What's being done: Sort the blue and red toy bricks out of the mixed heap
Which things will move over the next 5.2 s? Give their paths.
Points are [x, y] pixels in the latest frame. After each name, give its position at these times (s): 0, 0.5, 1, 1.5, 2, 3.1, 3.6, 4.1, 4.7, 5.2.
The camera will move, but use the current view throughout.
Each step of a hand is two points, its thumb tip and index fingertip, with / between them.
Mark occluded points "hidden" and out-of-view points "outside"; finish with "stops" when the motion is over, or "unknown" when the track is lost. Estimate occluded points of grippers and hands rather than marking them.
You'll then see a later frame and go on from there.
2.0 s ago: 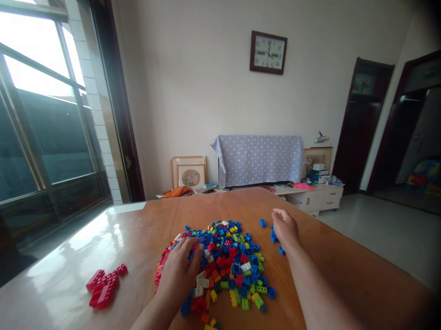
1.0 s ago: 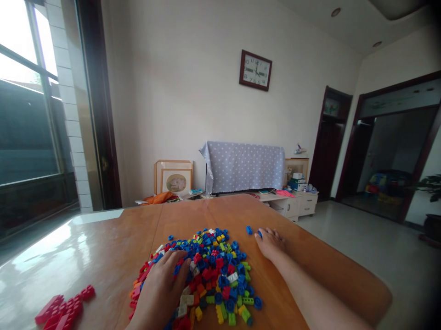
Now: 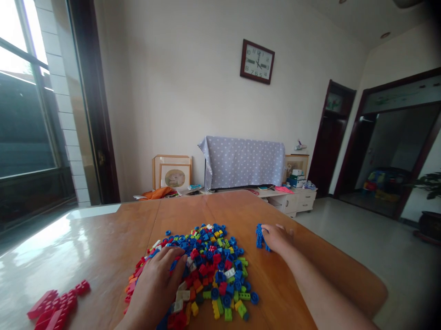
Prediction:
bunch of blue toy bricks: [263, 241] [261, 235] [265, 236] [271, 238] stops
left hand: [187, 258]/[187, 257] [186, 258]/[186, 258] [187, 258]/[188, 258] [192, 271]/[194, 260] [188, 274]/[194, 261] [190, 263]/[192, 254] [190, 263]/[192, 254] [190, 263]/[190, 252] [203, 270]/[198, 244] [193, 269]/[194, 250]
right hand: [264, 228]/[261, 227] [254, 238]/[262, 224] [250, 232]/[254, 223] [210, 262]/[206, 254] [228, 252]/[216, 244] [235, 255]/[228, 251] [259, 228]/[256, 230] [255, 221]/[251, 219] [205, 287]/[196, 269] unknown

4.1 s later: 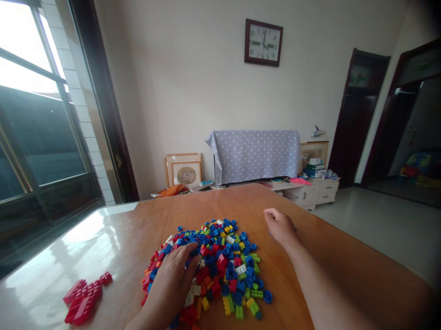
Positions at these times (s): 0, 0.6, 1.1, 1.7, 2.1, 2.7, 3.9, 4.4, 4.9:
red toy brick: hidden hidden hidden hidden hidden hidden [224, 245] [219, 249] [212, 256]
left hand: [197, 258]/[198, 248] [210, 266]/[205, 239] [201, 264]/[202, 245] [203, 265]/[207, 256] [206, 276]/[211, 260] [200, 269]/[206, 257] [203, 266]/[209, 247] [202, 262]/[207, 261] [203, 268]/[209, 255]
right hand: [265, 215]/[261, 213] [212, 284]/[203, 266] unknown

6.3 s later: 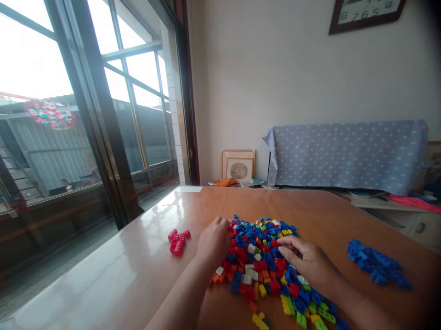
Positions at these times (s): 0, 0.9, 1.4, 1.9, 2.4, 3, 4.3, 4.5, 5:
left hand: [230, 234]/[231, 232] [221, 226]/[222, 232] [211, 222]/[205, 224] [205, 217]/[209, 223] [206, 216]/[212, 219] [224, 245]/[229, 242] [253, 238]/[250, 238] [267, 250]/[263, 248] [239, 256]/[247, 248]
right hand: [281, 250]/[276, 247] [284, 247]/[280, 249] [283, 249]/[280, 251] [284, 249]/[280, 251] [284, 248]/[281, 251] [287, 245]/[282, 249] [280, 254]/[273, 239] [271, 266]/[263, 244] [280, 252]/[275, 245]

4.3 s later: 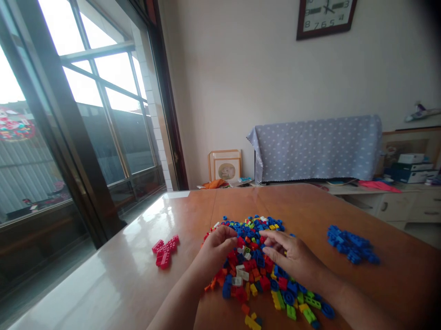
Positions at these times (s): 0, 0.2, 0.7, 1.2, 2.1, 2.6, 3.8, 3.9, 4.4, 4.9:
red toy brick: hidden hidden [266, 244] [263, 251] [250, 256] [187, 232] hidden hidden hidden hidden
left hand: [240, 239]/[238, 239] [254, 249]/[251, 248] [229, 259]/[236, 250] [243, 244]/[249, 241] [254, 265]/[256, 258] [185, 236]/[189, 234] [173, 238]/[174, 234] [178, 236]/[178, 231] [197, 238]/[194, 233] [202, 229]/[204, 234]
right hand: [267, 251]/[260, 237] [259, 265]/[250, 243] [267, 249]/[262, 243] [264, 256]/[258, 250] [258, 257]/[254, 255] [265, 252]/[260, 247] [264, 254]/[262, 256] [265, 253]/[263, 255] [266, 252]/[264, 255] [267, 251]/[264, 254]

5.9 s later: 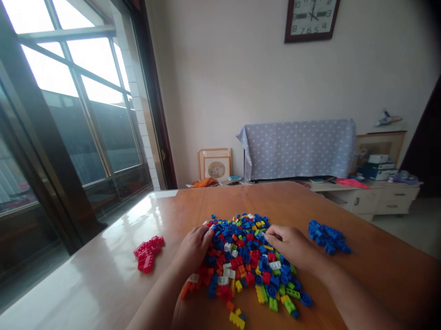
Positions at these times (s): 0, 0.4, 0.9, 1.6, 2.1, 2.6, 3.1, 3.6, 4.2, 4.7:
left hand: [212, 231]/[214, 229] [219, 235]/[220, 229] [222, 242]/[225, 234] [228, 250]/[230, 239] [227, 246]/[228, 237] [225, 245]/[226, 237] [227, 249]/[230, 239] [228, 256]/[232, 242] [226, 251]/[229, 253] [225, 252]/[229, 253]
right hand: [267, 236]/[271, 244] [272, 248]/[271, 250] [274, 254]/[277, 253] [281, 253]/[285, 254] [311, 226]/[307, 228] [323, 222]/[319, 218] [284, 227]/[279, 226] [266, 242]/[262, 236] [264, 239]/[258, 236] [266, 237]/[259, 235]

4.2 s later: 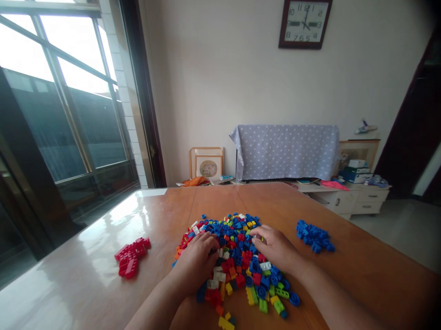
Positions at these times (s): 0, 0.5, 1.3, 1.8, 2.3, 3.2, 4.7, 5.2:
left hand: [217, 253]/[220, 255] [216, 254]/[220, 255] [218, 247]/[222, 248] [220, 247]/[221, 247] [220, 247]/[221, 247] [220, 247]/[222, 248] [223, 254]/[225, 250] [228, 275]/[231, 249]

